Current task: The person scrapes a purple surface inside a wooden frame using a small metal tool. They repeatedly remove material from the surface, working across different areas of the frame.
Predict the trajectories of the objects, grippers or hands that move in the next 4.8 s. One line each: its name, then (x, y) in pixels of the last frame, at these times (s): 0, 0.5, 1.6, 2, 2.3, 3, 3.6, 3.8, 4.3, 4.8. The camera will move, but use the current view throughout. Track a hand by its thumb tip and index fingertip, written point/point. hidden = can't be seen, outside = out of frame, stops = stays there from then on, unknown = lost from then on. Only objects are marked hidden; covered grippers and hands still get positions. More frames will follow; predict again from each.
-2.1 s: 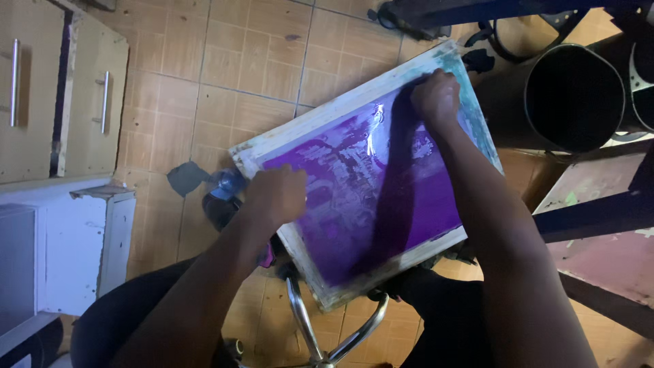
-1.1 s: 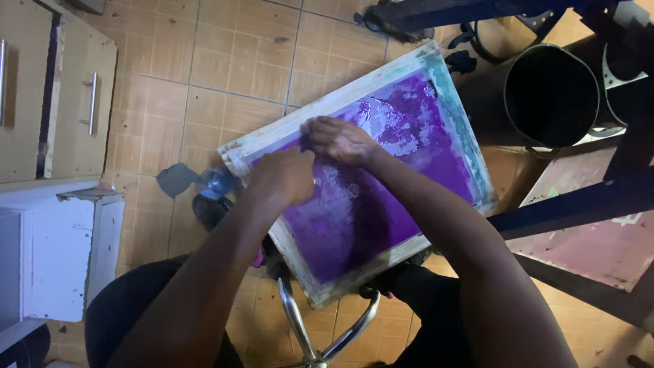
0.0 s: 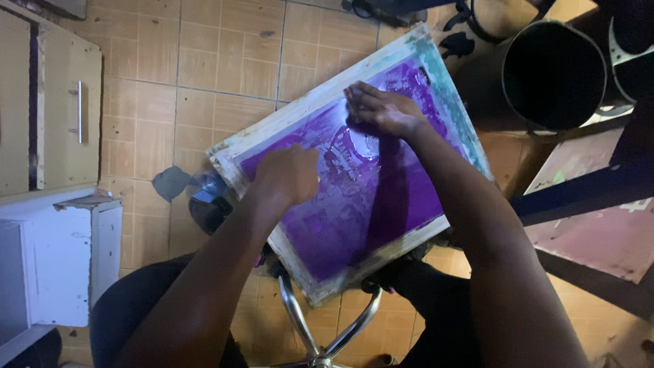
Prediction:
small metal scraper: (349, 100) (385, 85) (419, 121) (437, 184) (402, 215) (395, 242) (373, 211) (380, 200) (388, 170) (412, 126)
left hand: (314, 171)/(311, 162) (314, 179)/(316, 166) (346, 163)/(341, 155) (348, 165)/(343, 150) (336, 154)/(332, 134) (324, 157)/(324, 133) (326, 158)/(319, 138) (314, 143)/(305, 127) (323, 139)/(316, 126) (339, 143)/(328, 127)
right hand: (357, 120)/(349, 113) (391, 102)/(385, 88) (429, 128)/(417, 131) (435, 190)/(438, 192) (390, 215)/(399, 220) (382, 252)/(393, 250) (384, 220)/(388, 218) (393, 199)/(394, 198) (400, 167)/(401, 167) (409, 123)/(411, 120)

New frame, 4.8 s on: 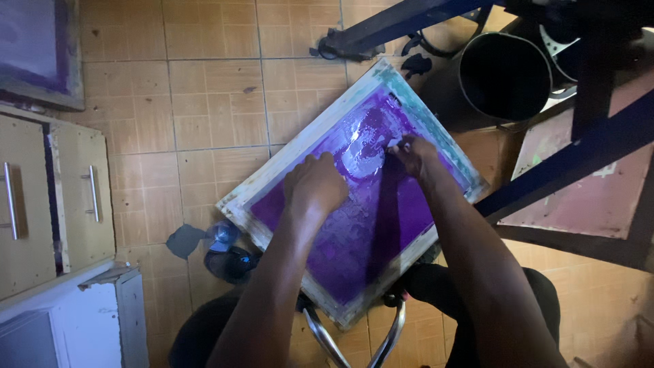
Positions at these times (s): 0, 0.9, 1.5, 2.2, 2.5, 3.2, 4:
small metal scraper: (395, 144) (374, 104) (345, 119) (351, 140) (368, 162) (337, 165) hidden
left hand: (339, 177)/(326, 165) (322, 175)/(311, 163) (330, 168)/(316, 160) (323, 170)/(315, 162) (338, 171)/(329, 161) (327, 175)/(319, 168) (264, 201)/(256, 192)
right hand: (393, 142)/(394, 139) (373, 98)/(384, 103) (352, 129)/(353, 125) (351, 159)/(348, 150) (378, 177)/(372, 174) (344, 179)/(336, 175) (285, 211)/(274, 217)

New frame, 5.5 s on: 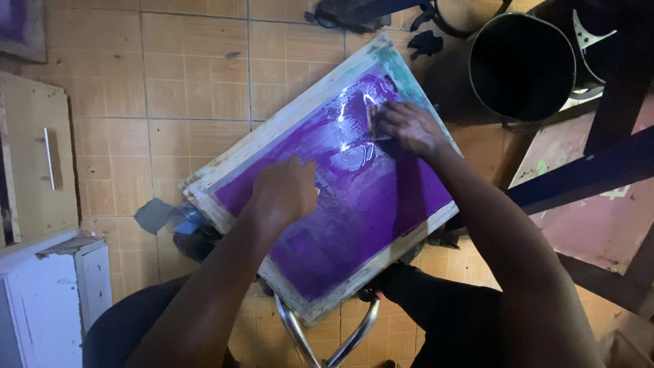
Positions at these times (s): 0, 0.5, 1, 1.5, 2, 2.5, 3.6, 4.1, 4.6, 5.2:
small metal scraper: (372, 120) (407, 127) (398, 147) (391, 142) (384, 137) (384, 110) (328, 107) (287, 137) (234, 174) (252, 233)
left hand: (316, 184)/(306, 171) (335, 187)/(326, 173) (344, 186)/(338, 171) (335, 181)/(332, 168) (313, 162)/(303, 147) (277, 166)/(267, 151) (237, 174)/(238, 161) (211, 192)/(220, 180) (161, 278)/(170, 274) (203, 356)/(204, 328)
right hand: (383, 136)/(381, 127) (411, 137)/(409, 135) (402, 163)/(401, 150) (385, 149)/(394, 145) (382, 135)/(389, 136) (382, 102)/(396, 102) (327, 115)/(331, 109) (288, 148)/(292, 143) (241, 185)/(239, 174) (268, 240)/(257, 232)

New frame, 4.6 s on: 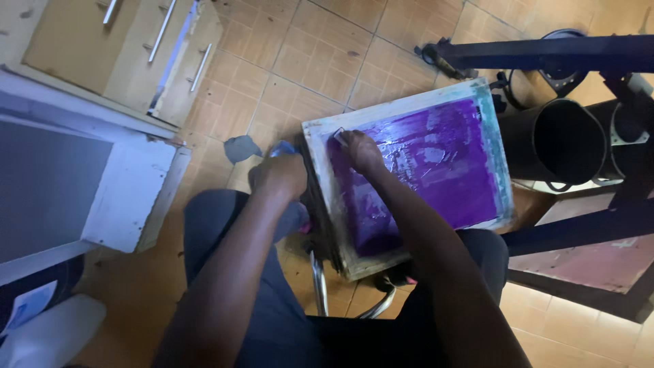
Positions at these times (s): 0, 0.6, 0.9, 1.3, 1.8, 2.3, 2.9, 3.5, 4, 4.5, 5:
small metal scraper: (339, 136) (335, 186) (344, 209) (353, 218) (370, 234) (383, 235) (417, 221) (409, 223) (398, 228) (432, 206) (476, 196)
left hand: (294, 177)/(291, 180) (314, 242)/(310, 228) (319, 252)/(312, 234) (338, 247)/(331, 230) (368, 239)/(363, 227) (382, 246)/(373, 233) (376, 246)/(366, 231) (380, 234)/(371, 223) (392, 213)/(384, 202) (402, 209)/(393, 197) (410, 213)/(403, 199)
right hand: (343, 146)/(341, 138) (345, 197)/(338, 187) (351, 213)/(344, 205) (353, 232)/(346, 227) (365, 251)/(367, 249) (377, 256)/(376, 251) (409, 234)/(408, 229) (410, 231)/(405, 226) (391, 242)/(391, 243) (439, 223)/(433, 220) (466, 207)/(463, 208)

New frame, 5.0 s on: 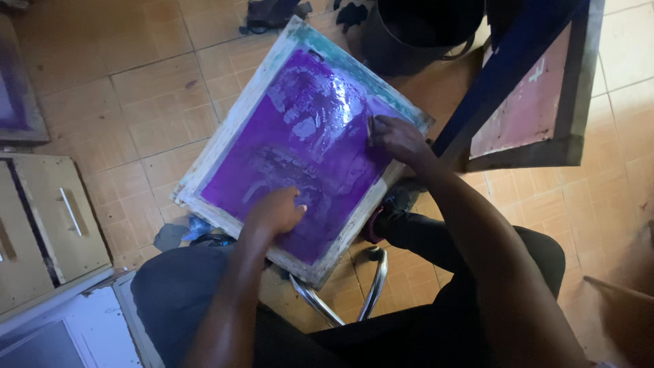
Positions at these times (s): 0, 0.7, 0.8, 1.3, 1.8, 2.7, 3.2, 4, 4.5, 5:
small metal scraper: (371, 129) (384, 145) (380, 148) (360, 168) (336, 199) (323, 196) (314, 165) (266, 129) (202, 195) (230, 208)
left hand: (303, 205)/(296, 193) (310, 199)/(304, 188) (310, 196)/(303, 185) (303, 193)/(298, 183) (287, 201)/(279, 192) (260, 225)/(255, 211) (244, 237)/(243, 227) (205, 255)/(205, 242) (189, 261)/(194, 245) (203, 252)/(204, 237)
right hand: (369, 147)/(370, 147) (388, 164)/(382, 149) (382, 164)/(378, 151) (363, 183)/(362, 176) (336, 208)/(338, 199) (313, 198)/(322, 198) (308, 168)/(314, 163) (266, 125)/(270, 124) (202, 200)/(213, 194) (246, 217)/(243, 214)

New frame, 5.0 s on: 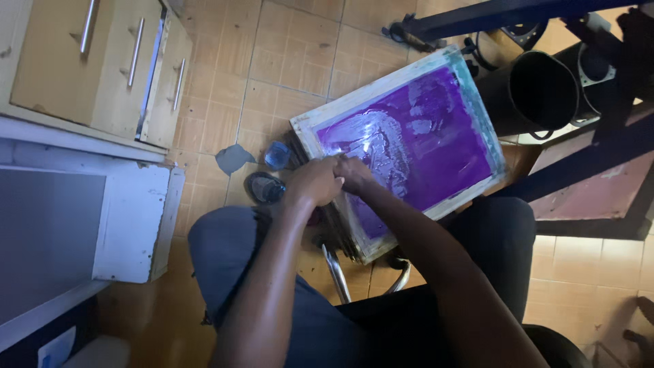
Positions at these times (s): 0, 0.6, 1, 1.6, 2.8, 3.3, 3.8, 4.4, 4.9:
small metal scraper: (334, 161) (349, 186) (352, 197) (366, 185) (431, 149) (474, 144) (480, 150) (498, 164) (468, 176)
left hand: (343, 177)/(335, 168) (349, 204)/(338, 192) (358, 211)/(350, 194) (364, 205)/(353, 195) (417, 174)/(408, 164) (442, 170)/(431, 159) (437, 163)/(426, 153) (434, 158)/(424, 146) (425, 156)/(414, 145)
right hand: (334, 177)/(332, 172) (353, 201)/(345, 196) (355, 211)/(355, 210) (371, 209)/(373, 203) (441, 158)/(435, 161) (473, 151)/(468, 156) (482, 165)/(473, 161) (496, 178)/(489, 170) (462, 188)/(464, 180)

